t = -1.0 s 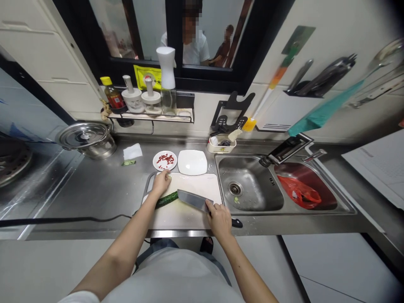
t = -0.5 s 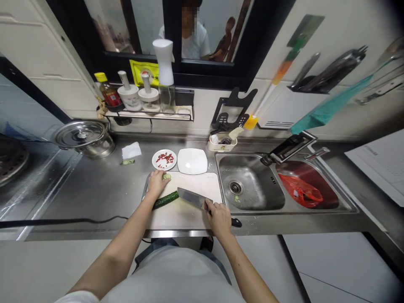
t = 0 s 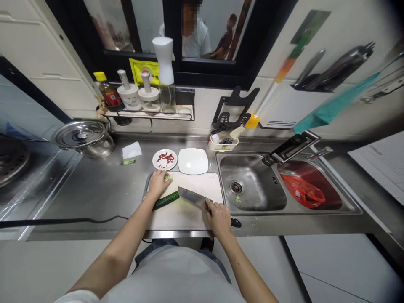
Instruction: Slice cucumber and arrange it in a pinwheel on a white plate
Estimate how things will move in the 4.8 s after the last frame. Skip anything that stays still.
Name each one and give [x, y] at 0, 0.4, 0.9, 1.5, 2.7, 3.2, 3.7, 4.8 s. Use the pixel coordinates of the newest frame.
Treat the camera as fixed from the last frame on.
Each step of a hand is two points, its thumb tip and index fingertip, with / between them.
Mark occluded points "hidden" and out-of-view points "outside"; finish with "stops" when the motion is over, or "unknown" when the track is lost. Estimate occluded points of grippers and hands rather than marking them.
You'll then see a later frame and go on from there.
kitchen cleaver with black handle: [197, 200] [197, 199] [200, 200] [193, 195] [182, 198] [182, 198] [184, 204] [181, 200]
left hand: [170, 179]/[168, 176] [169, 178]/[169, 175] [163, 180]/[164, 176] [168, 194]/[169, 193] [175, 196]/[178, 193] stops
right hand: [208, 208]/[206, 200] [208, 207]/[206, 199] [207, 206]/[205, 203] [197, 206]/[196, 210] [190, 208]/[188, 210] [190, 210]/[188, 209] [193, 216]/[190, 215] [189, 213]/[186, 211]

